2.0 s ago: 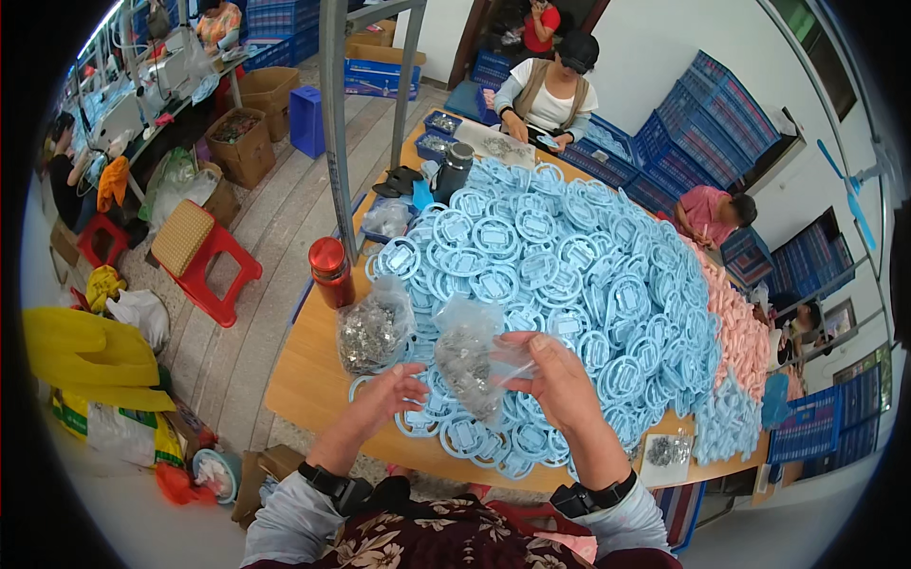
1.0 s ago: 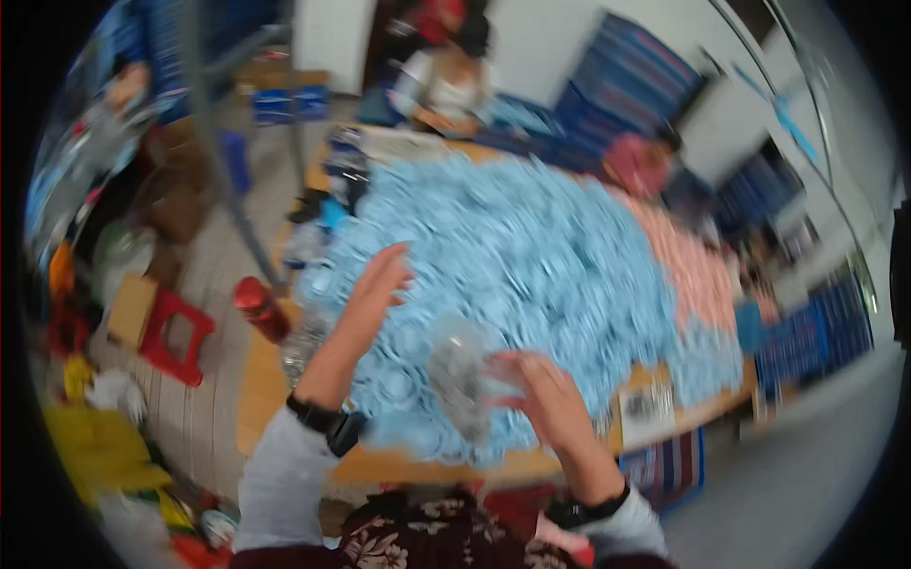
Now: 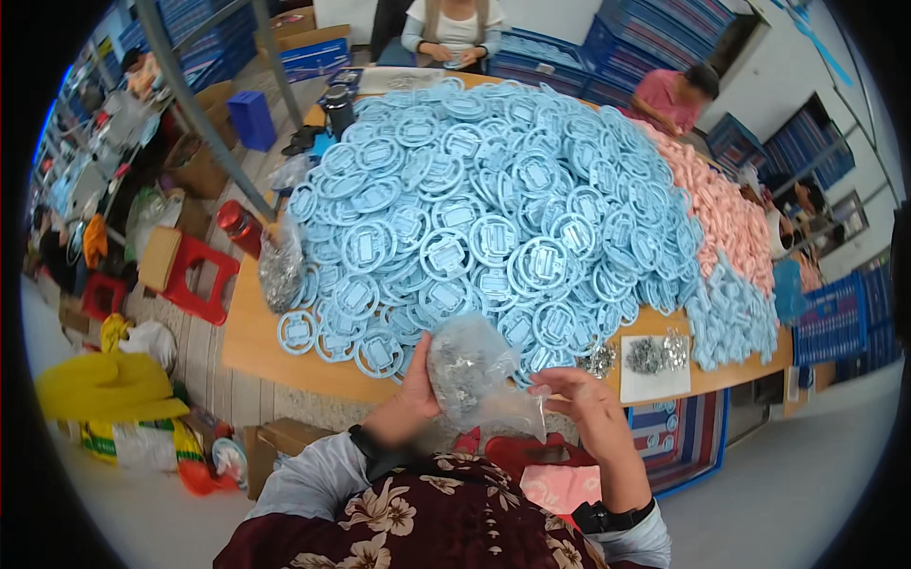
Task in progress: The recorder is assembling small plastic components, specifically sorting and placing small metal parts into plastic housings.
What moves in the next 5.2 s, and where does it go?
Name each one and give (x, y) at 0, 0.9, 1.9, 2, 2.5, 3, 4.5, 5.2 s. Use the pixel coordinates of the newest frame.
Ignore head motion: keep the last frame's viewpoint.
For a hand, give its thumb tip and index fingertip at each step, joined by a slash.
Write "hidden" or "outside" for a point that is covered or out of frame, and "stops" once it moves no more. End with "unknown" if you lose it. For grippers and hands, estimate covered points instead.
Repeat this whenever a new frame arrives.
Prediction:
clear zip bag of small metal parts: (473, 373) (479, 371) (570, 428) (585, 424) (608, 424) (582, 400) (578, 389) (568, 389)
left hand: (422, 331)/(471, 336) (427, 338)/(463, 335) (530, 396)/(541, 400) (544, 396)/(552, 404) (583, 382)/(603, 396) (547, 361)/(572, 371) (535, 352)/(565, 364) (529, 352)/(556, 364)
right hand: (566, 388)/(542, 373) (518, 369)/(524, 344) (603, 435)/(606, 414) (619, 435)/(619, 415) (644, 433)/(646, 415) (628, 391)/(635, 367) (627, 376)/(631, 343) (615, 374)/(624, 340)

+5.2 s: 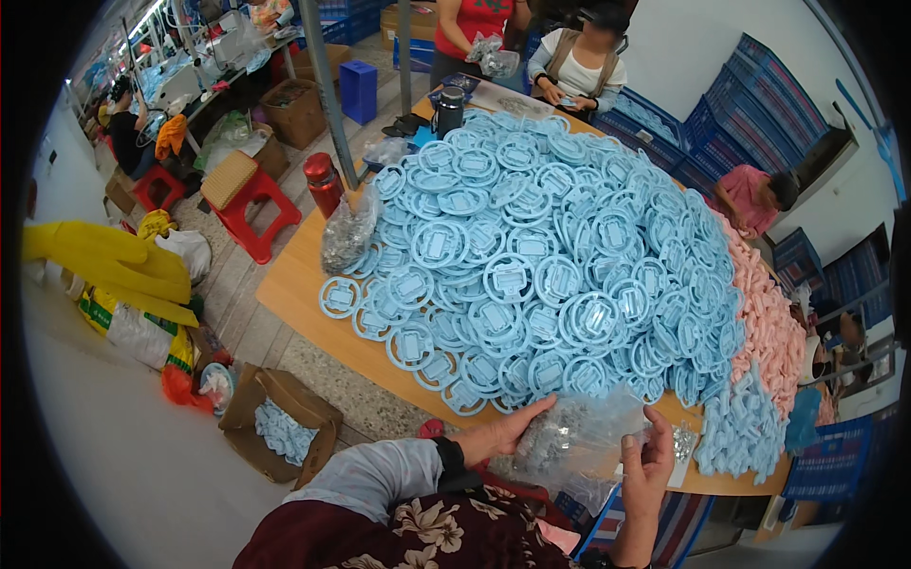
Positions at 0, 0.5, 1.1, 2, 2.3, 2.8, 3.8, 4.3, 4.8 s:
clear zip bag of small metal parts: (576, 441) (568, 447) (588, 420) (638, 413) (627, 412) (612, 429) (612, 394) (611, 391) (608, 407)
full packet of shiny metal parts: (494, 58) (494, 58) (494, 58) (494, 58) (494, 58) (505, 67) (513, 92) (516, 95) (522, 86)
left hand: (553, 396)/(572, 416) (554, 399)/(569, 421) (556, 376)/(580, 397) (558, 320)/(557, 325) (496, 95)/(486, 116) (513, 84)/(519, 110) (530, 127)/(519, 134) (550, 142)/(543, 145) (548, 143)/(548, 138)
right hand: (628, 439)/(646, 411) (610, 451)/(640, 398) (625, 464)/(664, 417) (685, 433)/(676, 400) (676, 428)/(666, 408) (656, 451)/(645, 424) (657, 407)/(652, 397) (656, 404)/(651, 395) (654, 427)/(648, 415)

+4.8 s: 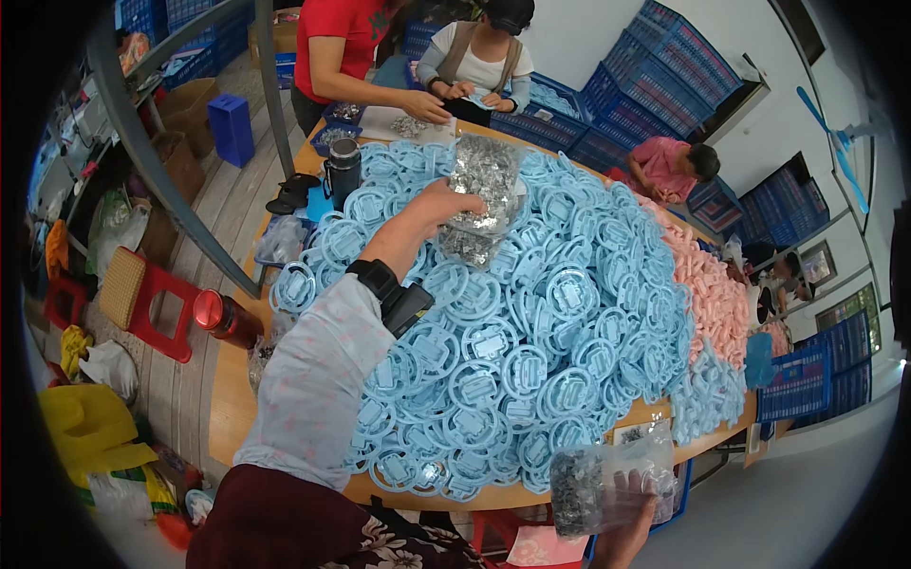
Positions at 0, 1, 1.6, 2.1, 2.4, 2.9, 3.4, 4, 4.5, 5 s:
clear zip bag of small metal parts: (609, 484) (608, 491) (592, 509) (570, 522) (563, 522) (563, 520) (564, 516) (562, 527) (566, 550) (614, 517)
full packet of shiny metal parts: (480, 199) (392, 483) (236, 466) (242, 431) (242, 434) (247, 443) (241, 448) (249, 447) stops
left hand: (482, 209)/(475, 192) (383, 503)/(382, 463) (230, 477)/(230, 457) (232, 437)/(229, 426) (211, 424)/(216, 423) (249, 450)/(237, 435) (286, 476)/(253, 446) (309, 486)/(288, 461) (506, 525)/(516, 511) (575, 495)/(588, 494)
right hand: (657, 499)/(643, 473) (657, 493)/(642, 469) (643, 510)/(622, 485) (620, 528)/(605, 499) (612, 532)/(600, 499) (612, 528)/(601, 497) (611, 525)/(600, 495) (608, 534)/(594, 510) (605, 557)/(588, 537) (656, 534)/(638, 515)

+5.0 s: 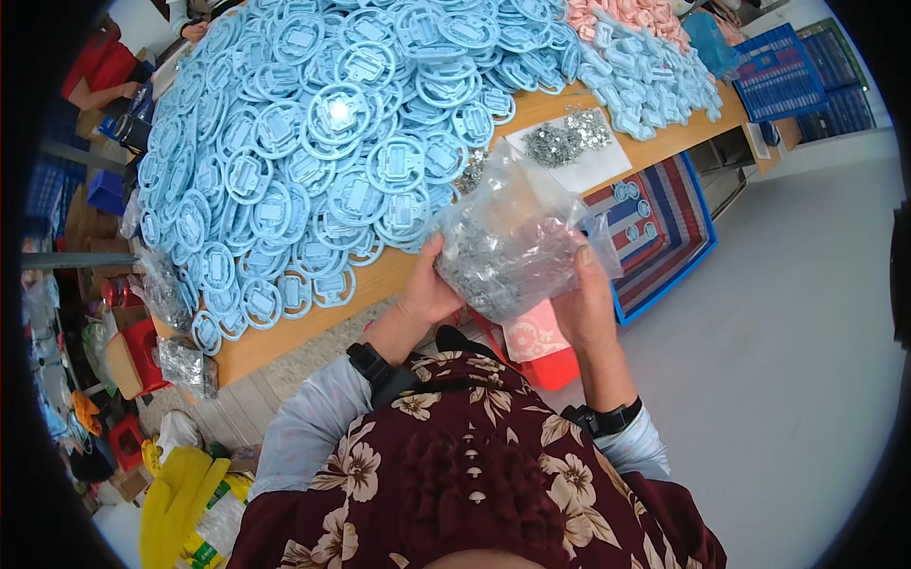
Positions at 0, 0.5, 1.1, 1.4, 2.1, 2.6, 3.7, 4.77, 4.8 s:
clear zip bag of small metal parts: (512, 242) (501, 237) (516, 238) (555, 218) (591, 82) (563, 82) (564, 85) (540, 91) (540, 91)
left hand: (437, 230)/(478, 225) (440, 217)/(465, 214) (456, 214)/(453, 198) (556, 229)/(573, 165) (583, 68)/(572, 79) (556, 62)/(545, 75) (563, 77)/(545, 71) (534, 63)/(525, 74) (534, 63)/(525, 74)
right hand: (585, 248)/(550, 226) (554, 236)/(546, 218) (551, 243)/(558, 245) (585, 225)/(586, 217) (620, 75)/(616, 75) (585, 61)/(580, 62) (570, 62)/(568, 65) (550, 91)/(552, 88) (549, 89)/(552, 88)

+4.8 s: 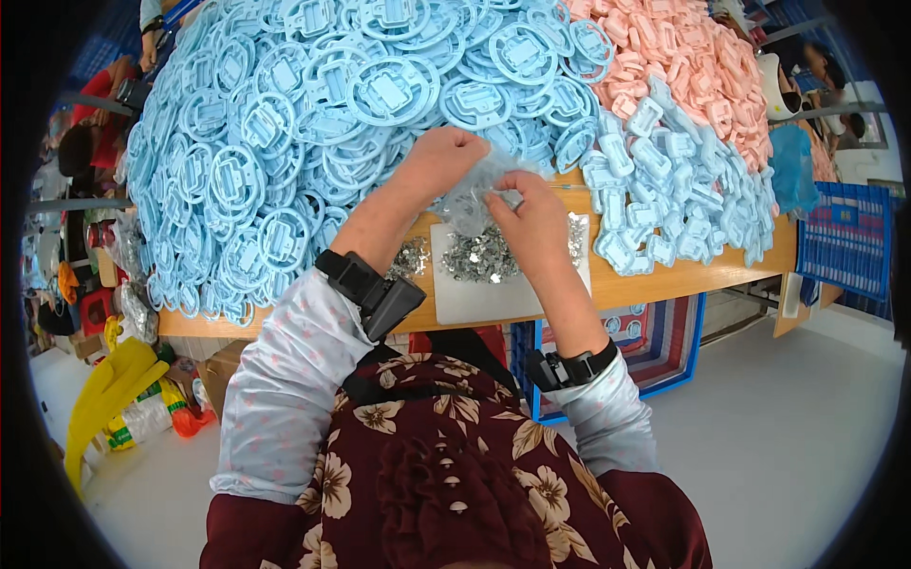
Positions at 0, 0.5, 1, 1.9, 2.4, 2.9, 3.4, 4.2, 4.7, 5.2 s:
clear zip bag of small metal parts: (480, 191) (487, 182) (484, 193) (478, 192) (482, 188) (492, 191) (501, 195) (488, 185) (478, 196) (481, 194)
left hand: (487, 147)/(479, 155) (495, 139)/(484, 157) (502, 158)/(467, 170) (491, 133)/(476, 148) (497, 133)/(478, 141) (479, 160)/(476, 150) (491, 175)/(497, 162) (498, 153)/(506, 129) (492, 157)/(512, 143) (502, 155)/(486, 156)
right hand: (488, 194)/(499, 190) (486, 186)/(499, 193) (492, 187)/(502, 190) (488, 180)/(500, 190) (500, 186)/(506, 187) (540, 222)/(544, 196) (522, 208)/(567, 176) (517, 180)/(518, 170) (510, 179)/(509, 181) (508, 159)/(510, 161)

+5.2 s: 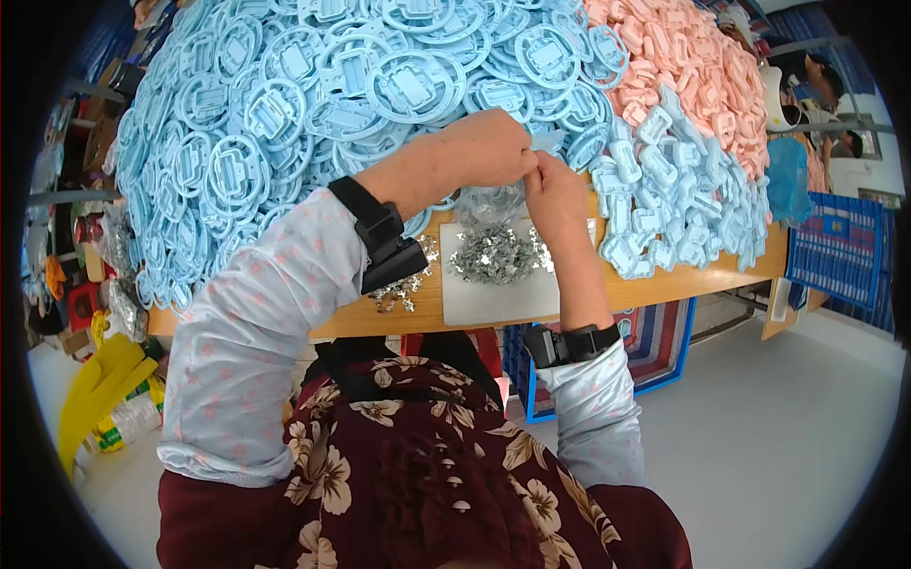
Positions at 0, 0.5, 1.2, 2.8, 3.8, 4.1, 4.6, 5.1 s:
clear zip bag of small metal parts: (498, 195) (504, 197) (502, 186) (512, 187) (514, 189) (518, 191) (507, 184) (499, 193)
handful of small metal parts: hidden hidden hidden (495, 258) (509, 260) (553, 252) (513, 182) hidden
left hand: (523, 158)/(504, 157) (519, 164)/(502, 167) (502, 162)/(483, 162) (458, 180)/(468, 178) (455, 192)/(467, 192) (464, 204)/(475, 202) (471, 212)/(479, 211) (467, 205)/(478, 201)
right hand: (526, 161)/(526, 163) (538, 156)/(537, 164) (523, 163)/(529, 174) (460, 271)/(491, 238) (499, 251)/(504, 246) (570, 234)/(565, 221) (502, 172)/(508, 167) (503, 171)/(501, 169)

